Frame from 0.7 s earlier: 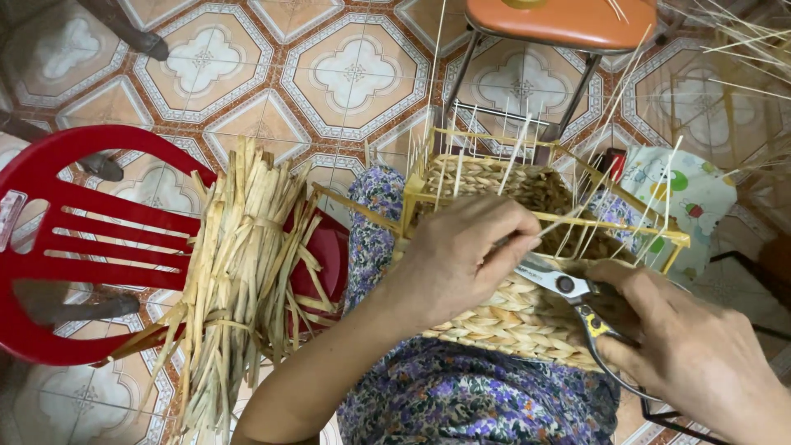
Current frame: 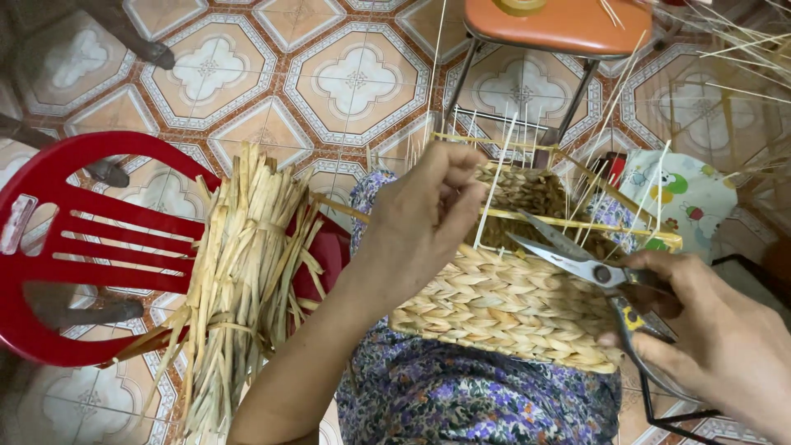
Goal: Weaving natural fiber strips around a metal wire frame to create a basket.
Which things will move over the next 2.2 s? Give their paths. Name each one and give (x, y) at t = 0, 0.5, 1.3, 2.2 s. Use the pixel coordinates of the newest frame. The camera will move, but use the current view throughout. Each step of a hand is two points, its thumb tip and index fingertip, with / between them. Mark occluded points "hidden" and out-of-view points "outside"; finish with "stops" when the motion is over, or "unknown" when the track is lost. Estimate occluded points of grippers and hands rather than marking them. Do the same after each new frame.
metal scissors with black and yellow handles: (608, 278) (540, 260) (644, 306) (679, 301)
thin pale stick offcuts: (496, 180) (523, 179) (553, 162) (570, 139)
left hand: (490, 189)/(474, 170) (507, 202)/(496, 198) (554, 202)/(538, 189) (574, 167)/(566, 162)
right hand: (623, 337)/(644, 264) (566, 315)/(571, 249) (655, 357)/(679, 292) (677, 359)/(708, 296)

